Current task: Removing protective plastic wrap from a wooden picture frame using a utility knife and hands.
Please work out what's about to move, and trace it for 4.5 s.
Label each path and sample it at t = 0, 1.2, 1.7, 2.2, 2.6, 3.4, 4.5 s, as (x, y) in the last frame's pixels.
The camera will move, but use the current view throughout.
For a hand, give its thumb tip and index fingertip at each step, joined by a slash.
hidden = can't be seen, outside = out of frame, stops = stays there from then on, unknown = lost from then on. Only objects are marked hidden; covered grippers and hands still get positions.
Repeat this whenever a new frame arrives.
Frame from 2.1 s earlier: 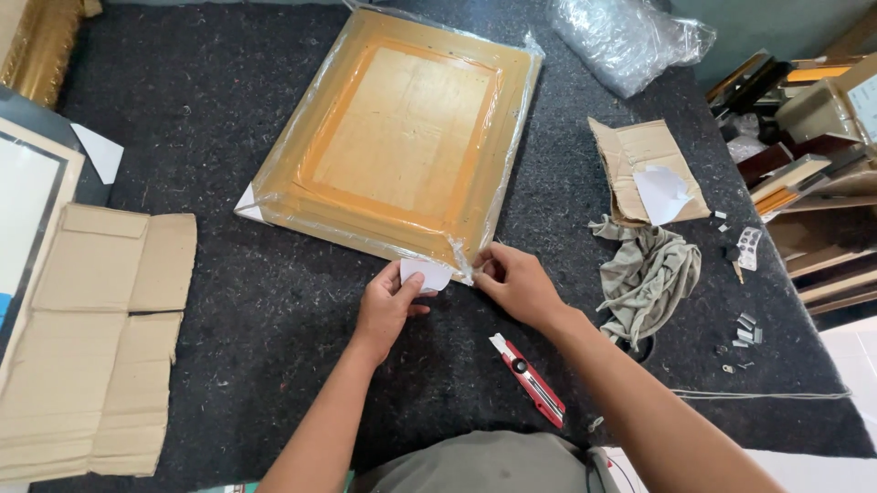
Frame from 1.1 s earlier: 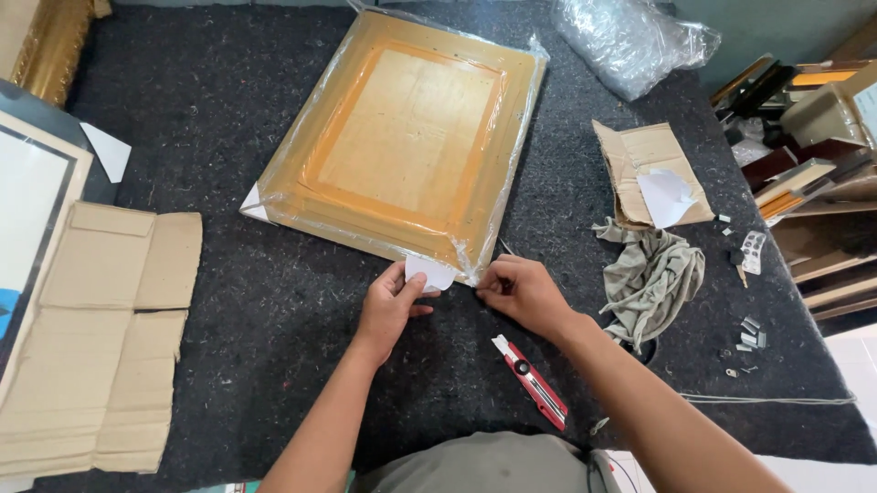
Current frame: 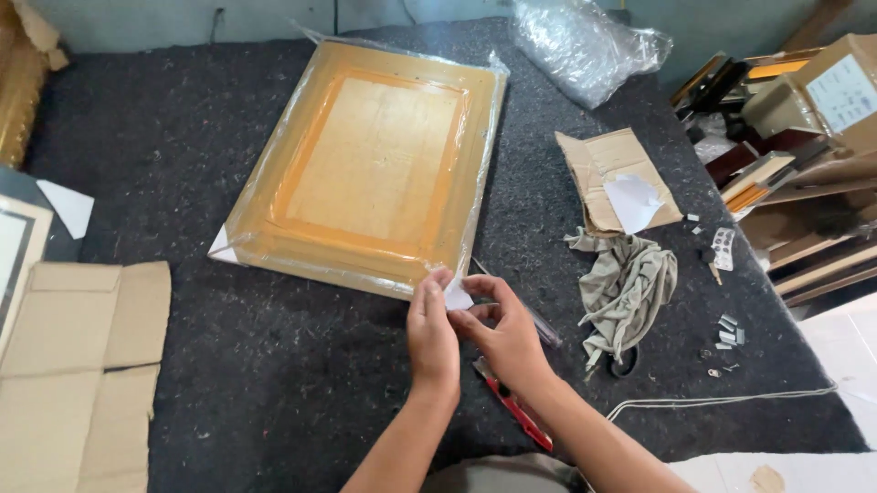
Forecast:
white paper corner protector: (456, 294) (640, 194) stops
red and black screwdriver: (528, 312) (528, 312) (528, 312) (528, 312) (528, 312) (528, 312) (505, 327)
left hand: (432, 282)/(444, 267) (367, 310)/(372, 302) (423, 326)/(425, 313) (434, 318)/(427, 287) stops
right hand: (453, 314)/(468, 284) (643, 210)/(645, 204) (462, 314)/(455, 295) (445, 307)/(453, 303) (466, 332)/(471, 324) (683, 173)/(674, 166) (513, 332)/(499, 315)

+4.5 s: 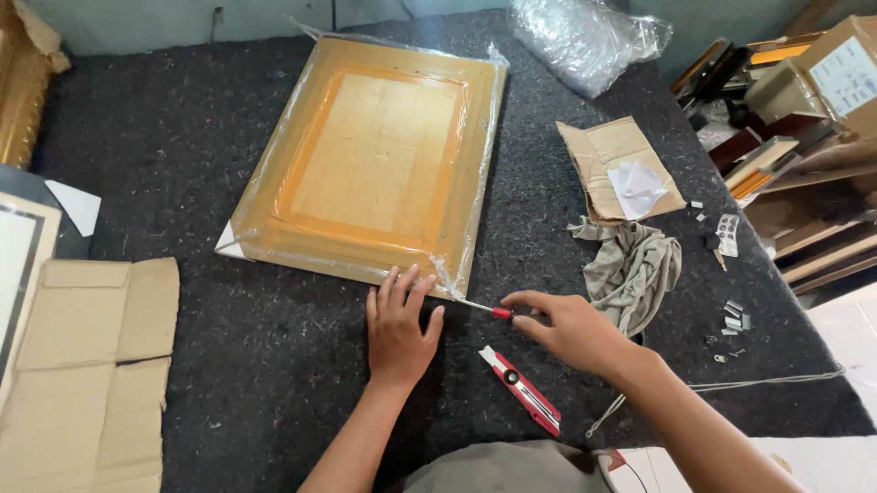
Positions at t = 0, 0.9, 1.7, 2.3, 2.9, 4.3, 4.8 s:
red and black screwdriver: (510, 316) (523, 300) (512, 295) (517, 264) (518, 266) (509, 298) (497, 294)
left hand: (439, 308)/(433, 278) (436, 308)/(430, 278) (437, 307)/(431, 278) (457, 311)/(451, 292) (439, 288)/(442, 284) (434, 309)/(425, 268) (435, 311)/(425, 269)
right hand: (518, 321)/(503, 304) (526, 302)/(516, 299) (510, 291)/(519, 304) (515, 246)/(511, 279) (517, 249)/(514, 283) (510, 313)/(502, 295) (506, 302)/(491, 292)

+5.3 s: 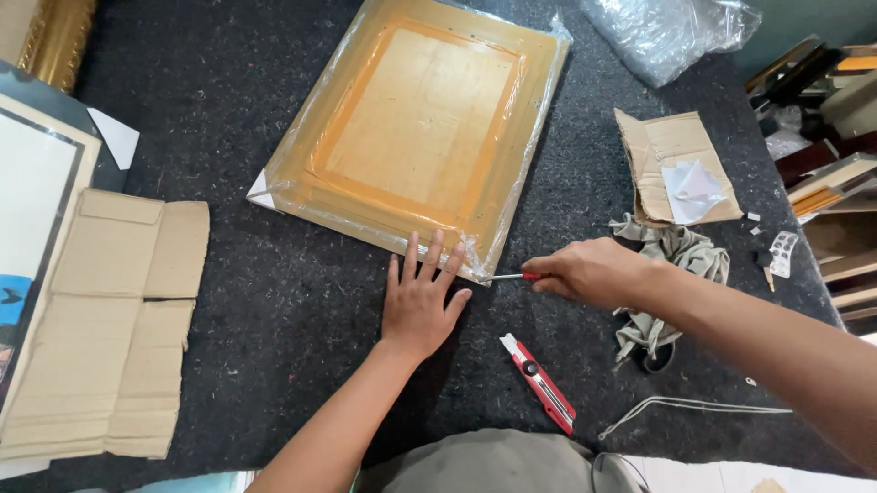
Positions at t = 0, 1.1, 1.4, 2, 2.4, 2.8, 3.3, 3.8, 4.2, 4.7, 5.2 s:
red and black screwdriver: (534, 277) (569, 234) stops
left hand: (470, 292)/(464, 246) (480, 290)/(475, 290) (481, 288)/(474, 284) (488, 285)/(480, 282) (478, 289)/(476, 288) (482, 284)/(477, 281) (489, 281)/(484, 279) (484, 290)/(479, 288) stops
right hand: (535, 286)/(530, 273) (563, 230)/(564, 263) stops

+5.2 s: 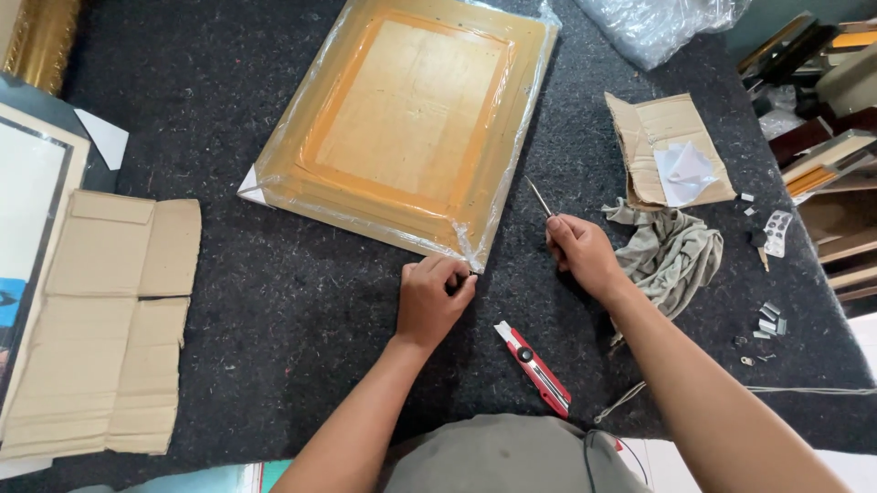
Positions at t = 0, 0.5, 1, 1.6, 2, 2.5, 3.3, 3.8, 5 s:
red and black screwdriver: (554, 220) (553, 221) (553, 220) (553, 220) (561, 218) (558, 221) (561, 246) (553, 230) (538, 231)
left hand: (471, 279)/(464, 280) (476, 284)/(474, 286) (472, 277)/(473, 273) (476, 275)/(475, 272) (453, 246)/(451, 243) (566, 160)/(565, 162) (710, 107)/(699, 117) (481, 221)/(480, 215) (460, 225)/(430, 198)
right hand: (548, 219)/(551, 249) (547, 219)/(550, 249) (548, 218)/(551, 250) (549, 217)/(552, 250) (555, 218)/(553, 244) (547, 227)/(558, 230) (551, 238)/(563, 238) (544, 232)/(562, 242) (525, 240)/(541, 238)

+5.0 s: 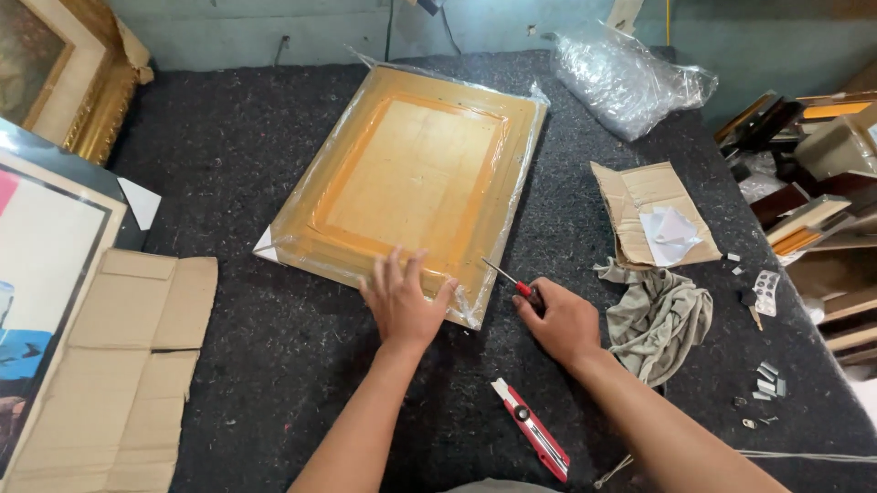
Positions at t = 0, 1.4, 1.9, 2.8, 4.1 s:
red and black screwdriver: (528, 293) (488, 328) (493, 328) (485, 318) (494, 312)
right hand: (515, 302)/(530, 300) (483, 338)/(493, 340) (490, 338)/(492, 318) (486, 321)/(476, 330) (493, 325)/(508, 327)

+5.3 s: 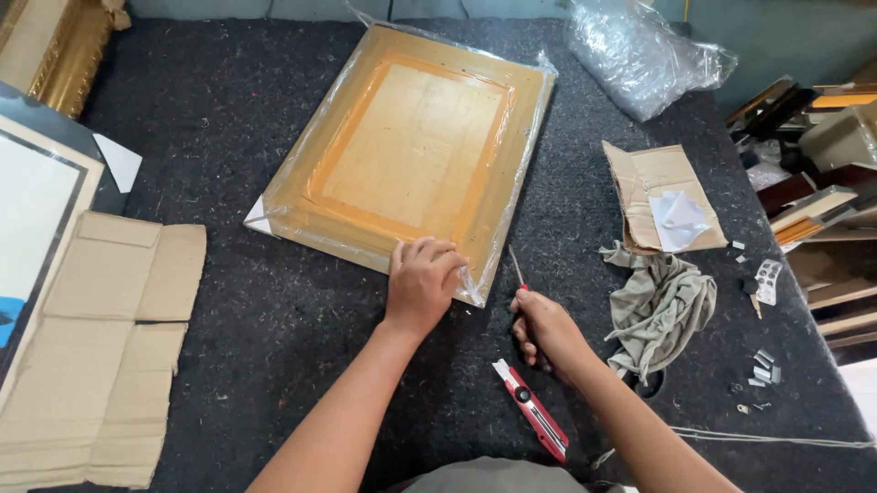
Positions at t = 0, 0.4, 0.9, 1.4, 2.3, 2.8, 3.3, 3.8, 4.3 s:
left hand: (457, 270)/(462, 265) (458, 269)/(456, 266) (463, 260)/(465, 259) (461, 274)/(462, 261) (466, 273)/(464, 268) (465, 264)/(460, 262) (466, 270)/(462, 271) (473, 258)/(466, 260) (464, 271)/(465, 267)

